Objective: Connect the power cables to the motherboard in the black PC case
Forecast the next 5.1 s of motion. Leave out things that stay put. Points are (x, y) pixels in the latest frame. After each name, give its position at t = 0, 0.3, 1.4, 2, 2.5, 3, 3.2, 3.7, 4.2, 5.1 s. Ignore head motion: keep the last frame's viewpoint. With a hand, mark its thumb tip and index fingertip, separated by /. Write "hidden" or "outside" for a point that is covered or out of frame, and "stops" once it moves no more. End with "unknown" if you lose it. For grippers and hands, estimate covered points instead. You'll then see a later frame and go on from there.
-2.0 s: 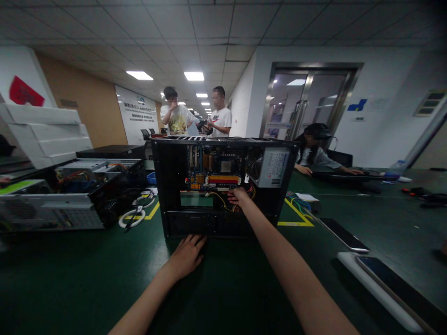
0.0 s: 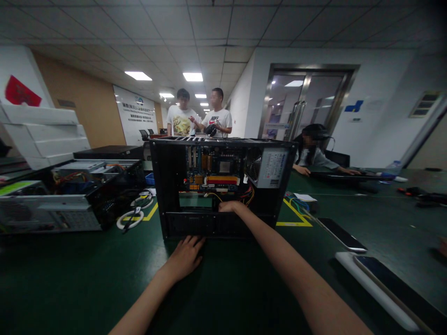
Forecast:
right hand: (220, 218)/(221, 217) (218, 214)/(219, 213) (224, 195)/(225, 195) (225, 195)/(224, 193) (225, 194)/(225, 192) (224, 194)/(224, 194) (225, 193)/(225, 194) (223, 195)/(221, 195) (218, 213)/(218, 212) (220, 218)/(220, 219)

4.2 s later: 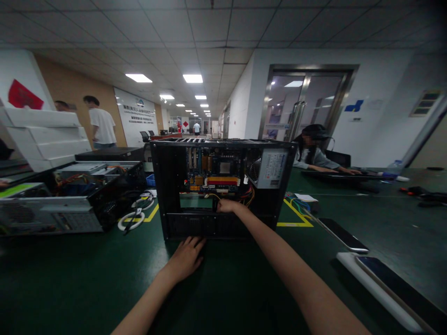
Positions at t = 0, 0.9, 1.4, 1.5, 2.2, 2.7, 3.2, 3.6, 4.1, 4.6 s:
right hand: (219, 213)/(219, 213) (221, 219)/(221, 219) (216, 205)/(217, 206) (216, 202)/(218, 202) (225, 196)/(225, 196) (226, 195)/(225, 194) stops

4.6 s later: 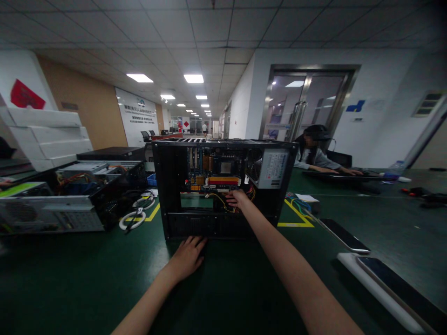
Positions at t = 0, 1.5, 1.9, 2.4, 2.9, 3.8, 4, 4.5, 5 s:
right hand: (229, 194)/(228, 193) (220, 218)/(221, 221) (217, 214)/(218, 214) (217, 198)/(217, 202) (225, 197)/(225, 196) stops

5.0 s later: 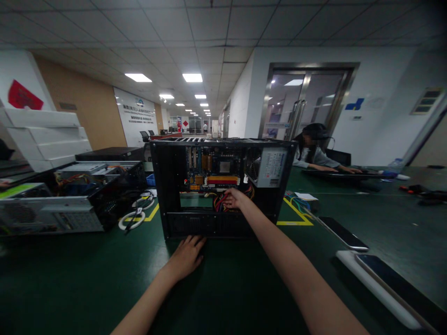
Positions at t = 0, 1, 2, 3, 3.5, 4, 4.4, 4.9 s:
right hand: (225, 195)/(225, 195) (220, 210)/(217, 211) (221, 218)/(222, 217) (221, 197)/(219, 201) (226, 198)/(225, 197) (225, 197)/(223, 193) stops

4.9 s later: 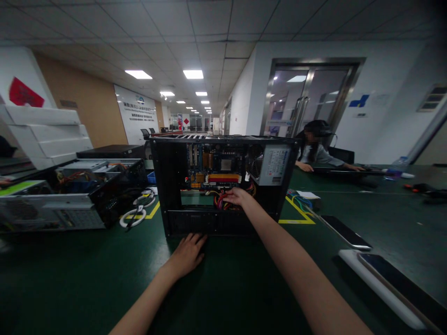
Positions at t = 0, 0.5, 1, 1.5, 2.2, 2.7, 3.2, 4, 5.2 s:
right hand: (228, 194)/(224, 191) (228, 193)/(223, 192) (227, 193)/(224, 193) (227, 193)/(226, 192) (220, 212)/(220, 210) (219, 214)/(219, 215) (220, 213)/(220, 213) (224, 192)/(226, 190) (227, 192)/(227, 191)

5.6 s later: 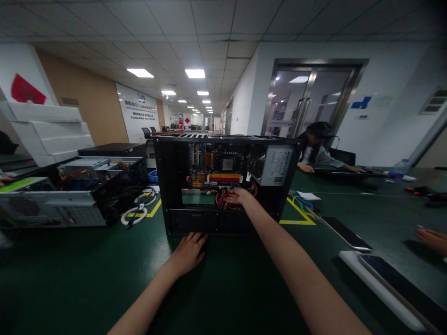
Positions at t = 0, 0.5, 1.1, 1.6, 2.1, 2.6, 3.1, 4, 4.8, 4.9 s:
right hand: (229, 192)/(229, 190) (227, 192)/(227, 191) (223, 192)/(223, 191) (220, 205)/(218, 207) (221, 213)/(219, 214) (222, 216)/(221, 217) (219, 210)/(220, 211) (225, 191)/(225, 190) (228, 193)/(228, 191) (229, 193)/(228, 191)

